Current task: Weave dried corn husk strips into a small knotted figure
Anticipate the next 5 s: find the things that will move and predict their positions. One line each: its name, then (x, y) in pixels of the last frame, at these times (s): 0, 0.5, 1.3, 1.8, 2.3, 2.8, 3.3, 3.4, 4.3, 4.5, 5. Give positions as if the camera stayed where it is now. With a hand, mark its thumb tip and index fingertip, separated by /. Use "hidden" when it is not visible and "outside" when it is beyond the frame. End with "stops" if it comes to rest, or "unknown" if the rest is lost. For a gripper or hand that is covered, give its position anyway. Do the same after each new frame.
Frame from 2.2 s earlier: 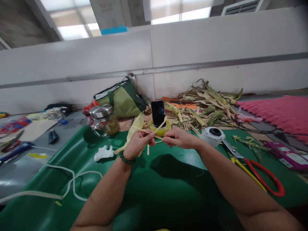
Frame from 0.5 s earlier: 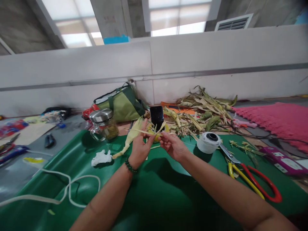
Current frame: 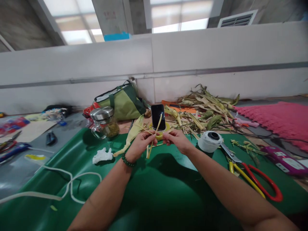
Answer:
knotted pale corn husk strips: (155, 134) (153, 135) (155, 132) (159, 135) (156, 136) (158, 137) (160, 137) (161, 137) (160, 139) (160, 139) (159, 137)
left hand: (159, 135)/(160, 137) (159, 134)/(156, 136) (157, 133)/(157, 128) (164, 138)/(166, 134) (160, 136)/(161, 132) (163, 140)/(166, 137) (162, 139)/(164, 139) (164, 140)/(165, 139) (165, 142)/(164, 146) (164, 140)/(165, 145) (162, 135)/(160, 143)
right hand: (160, 135)/(162, 141) (164, 135)/(167, 141) (165, 135)/(163, 136) (161, 138)/(160, 139) (159, 141)/(158, 144) (156, 141)/(158, 145) (161, 135)/(165, 140) (160, 136)/(165, 140) (157, 141)/(159, 143) (158, 140)/(161, 142) (160, 137)/(162, 139)

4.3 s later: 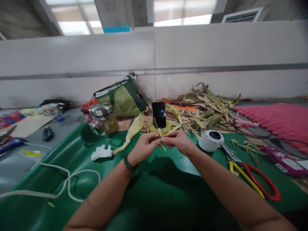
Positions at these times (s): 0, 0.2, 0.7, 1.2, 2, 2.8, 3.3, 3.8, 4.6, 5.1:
knotted pale corn husk strips: (161, 137) (161, 137) (160, 134) (158, 137) (159, 138) (166, 142) (166, 140) (158, 134) (164, 140) (160, 140)
left hand: (166, 140)/(165, 145) (165, 138)/(166, 143) (164, 133)/(162, 141) (163, 139)/(160, 146) (158, 144)/(157, 124) (174, 149)/(165, 155) (171, 144)/(167, 150) (164, 136)/(162, 144) (173, 146)/(169, 153) (168, 147)/(164, 154)
right hand: (159, 139)/(160, 141) (159, 138)/(162, 140) (162, 135)/(163, 137) (160, 140)/(162, 144) (157, 143)/(162, 140) (162, 135)/(164, 137) (173, 124)/(173, 131) (167, 136)/(173, 142) (164, 136)/(168, 143) (163, 138)/(165, 140)

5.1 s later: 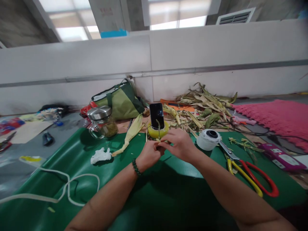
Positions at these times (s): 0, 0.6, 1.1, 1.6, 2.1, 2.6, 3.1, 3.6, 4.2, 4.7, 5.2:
knotted pale corn husk strips: (158, 141) (161, 139) (164, 140) (167, 138) (165, 141) (167, 142) (163, 143) (161, 147) (161, 148) (162, 148) (158, 140)
left hand: (166, 148)/(163, 154) (167, 141)/(162, 128) (166, 143)/(157, 125) (170, 148)/(161, 127) (162, 142)/(160, 140) (161, 145)/(157, 153) (163, 150)/(164, 143) (162, 148)/(164, 149) (162, 153)/(167, 155) (166, 150)/(165, 157) (160, 138)/(164, 144)
right hand: (161, 139)/(163, 141) (167, 132)/(169, 132) (170, 144)/(169, 141) (165, 144)/(167, 143) (162, 147)/(165, 145) (164, 147)/(168, 148) (164, 145)/(164, 140) (163, 146)/(166, 143) (167, 147)/(166, 147) (166, 147)/(167, 151) (170, 130)/(170, 134)

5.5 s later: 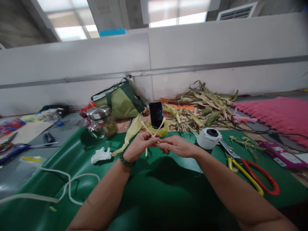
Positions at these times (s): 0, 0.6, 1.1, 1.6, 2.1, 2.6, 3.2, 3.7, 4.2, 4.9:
knotted pale corn husk strips: (154, 135) (152, 137) (151, 130) (154, 135) (154, 136) (153, 136) (156, 129) (159, 137) (155, 139) (153, 137)
left hand: (161, 138)/(161, 138) (157, 139)/(156, 143) (153, 129)/(158, 130) (161, 134)/(159, 134) (159, 134)/(160, 135) (160, 135)/(159, 138) (157, 140)/(160, 127) (159, 139)/(160, 135) (161, 143)/(159, 143) (159, 137)/(157, 142)
right hand: (160, 143)/(166, 152) (164, 146)/(176, 150) (158, 145)/(159, 150) (148, 146)/(154, 156) (150, 149)/(154, 158) (151, 145)/(157, 157) (163, 130)/(162, 134) (161, 141)/(164, 147) (160, 147)/(170, 152) (164, 143)/(170, 148)

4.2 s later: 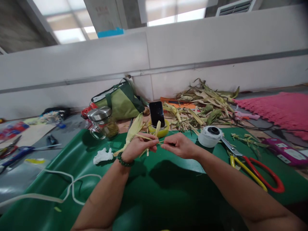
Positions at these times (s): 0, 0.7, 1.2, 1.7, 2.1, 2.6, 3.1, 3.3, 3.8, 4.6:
left hand: (162, 142)/(160, 143) (160, 137)/(158, 142) (157, 132)/(159, 132) (167, 148)/(163, 151) (161, 136)/(163, 132) (163, 135)/(166, 133) (164, 136)/(165, 133) (165, 138)/(167, 135) (164, 139)/(167, 138) (164, 137)/(162, 136)
right hand: (162, 146)/(172, 151) (165, 142)/(171, 148) (169, 129)/(173, 135) (153, 149)/(154, 145) (162, 136)/(159, 139) (161, 139)/(162, 142) (156, 145)/(155, 147) (154, 147)/(154, 151) (159, 136)/(166, 140) (161, 139)/(162, 142)

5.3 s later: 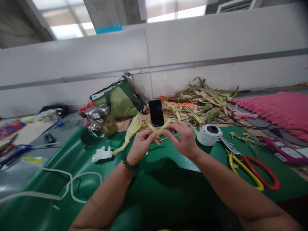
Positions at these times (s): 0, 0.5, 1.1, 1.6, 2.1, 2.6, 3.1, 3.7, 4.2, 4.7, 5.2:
knotted pale corn husk strips: (158, 133) (157, 134) (159, 135) (162, 135) (167, 142) (165, 138) (160, 138) (155, 132) (151, 129) (153, 131) (148, 129)
left hand: (161, 132)/(159, 139) (165, 137)/(159, 139) (159, 139)/(159, 138) (162, 141)/(163, 123) (171, 148)/(170, 150) (170, 142)/(167, 151) (169, 143)/(166, 148) (162, 134)/(163, 132) (158, 131)/(156, 135) (161, 133)/(160, 134) (152, 128)/(152, 129)
right hand: (162, 131)/(165, 132) (157, 138)/(159, 142) (162, 137)/(164, 141) (159, 137)/(161, 141) (167, 125)/(163, 124) (168, 126)/(170, 131) (162, 135)/(170, 142) (163, 131)/(168, 143) (156, 137)/(158, 145) (155, 138)/(156, 145) (160, 138)/(164, 148)

